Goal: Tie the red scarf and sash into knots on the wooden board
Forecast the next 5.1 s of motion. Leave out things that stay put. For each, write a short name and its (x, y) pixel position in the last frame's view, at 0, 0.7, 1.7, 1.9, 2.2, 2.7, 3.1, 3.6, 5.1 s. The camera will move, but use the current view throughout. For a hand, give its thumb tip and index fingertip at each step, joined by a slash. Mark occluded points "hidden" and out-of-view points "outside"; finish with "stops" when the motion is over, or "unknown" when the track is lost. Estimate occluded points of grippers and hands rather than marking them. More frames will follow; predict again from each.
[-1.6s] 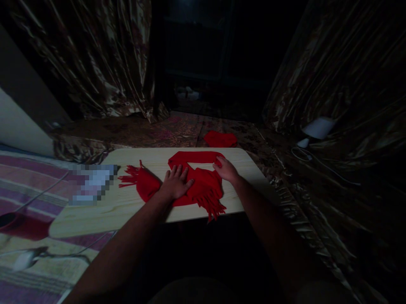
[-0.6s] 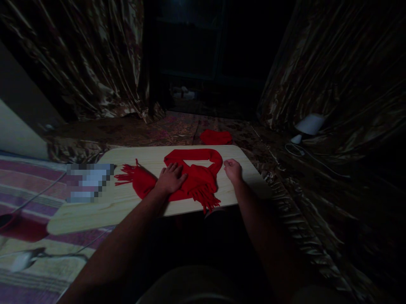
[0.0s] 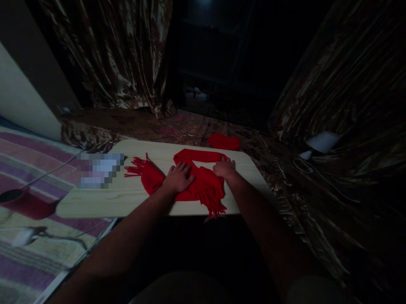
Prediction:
right hand: (214, 168)/(216, 163) (222, 167)/(214, 163) (224, 160)/(219, 158) (223, 153)/(218, 148) (224, 157)/(219, 152) (220, 157)/(221, 145) (227, 161)/(226, 157) (215, 161)/(218, 155) (228, 175)/(223, 170)

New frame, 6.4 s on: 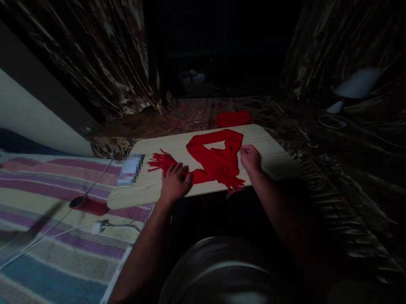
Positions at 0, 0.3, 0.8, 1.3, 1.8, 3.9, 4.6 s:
left hand: (190, 174)/(188, 167) (191, 174)/(188, 165) (162, 175)/(161, 171) stops
right hand: (241, 150)/(240, 148) (242, 150)/(240, 148) (247, 149)/(246, 147) (258, 149)/(259, 147) (259, 149)/(259, 147) (207, 193)/(202, 170) (242, 166)/(239, 166)

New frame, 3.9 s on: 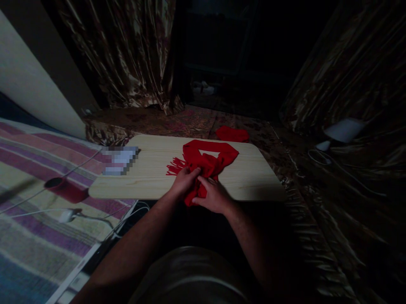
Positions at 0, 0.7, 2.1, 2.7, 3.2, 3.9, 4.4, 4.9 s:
red fringed scarf: (204, 165) (205, 168) (207, 162) (203, 166) (209, 152) (219, 168) stops
right hand: (194, 200)/(195, 176) (233, 180)/(230, 179) (223, 151)/(222, 143) (206, 159)/(202, 152) (230, 124)/(229, 121) (252, 150)/(262, 140) (235, 149)/(233, 149) (249, 154)/(253, 152)

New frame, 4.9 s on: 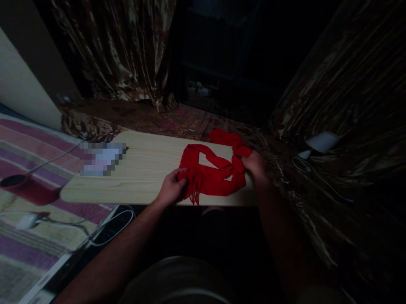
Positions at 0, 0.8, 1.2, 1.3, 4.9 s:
red fringed scarf: (211, 174) (204, 160) (203, 153) (201, 151) (198, 148)
left hand: (190, 180)/(189, 171) (194, 175)/(183, 152) (192, 159)/(193, 157) (186, 158)/(185, 156) (184, 172)/(179, 174)
right hand: (242, 159)/(245, 157) (213, 160)/(208, 156) (218, 157)/(214, 148) (224, 155)/(221, 147) (221, 150)/(226, 150)

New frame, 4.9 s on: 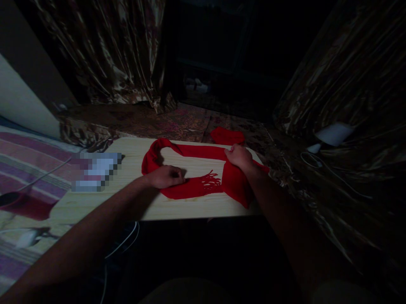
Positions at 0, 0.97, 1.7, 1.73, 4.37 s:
red fringed scarf: (200, 152) (199, 154) (195, 151) (195, 151) (192, 148)
left hand: (185, 181)/(180, 182) (185, 180)/(179, 183) (178, 159)/(175, 154) (178, 157)/(174, 150) (157, 144)/(161, 145)
right hand: (225, 152)/(230, 151) (227, 154)/(228, 149) (208, 162)/(207, 148) (208, 162)/(207, 148) (192, 184)/(186, 179)

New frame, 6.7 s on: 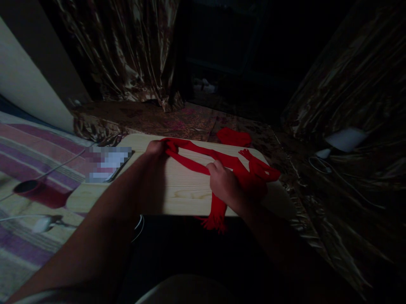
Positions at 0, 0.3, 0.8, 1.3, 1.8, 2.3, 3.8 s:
left hand: (166, 145)/(168, 146) (175, 147)/(172, 140) (167, 140)/(164, 138) (162, 145)/(159, 142) (169, 147)/(163, 136) (209, 177)/(212, 170) (208, 175)/(207, 163)
right hand: (215, 174)/(208, 171) (205, 197)/(200, 198) (219, 204)/(204, 201) (224, 214)/(204, 204) (220, 219)/(199, 203) (217, 189)/(216, 182) (246, 157)/(246, 153)

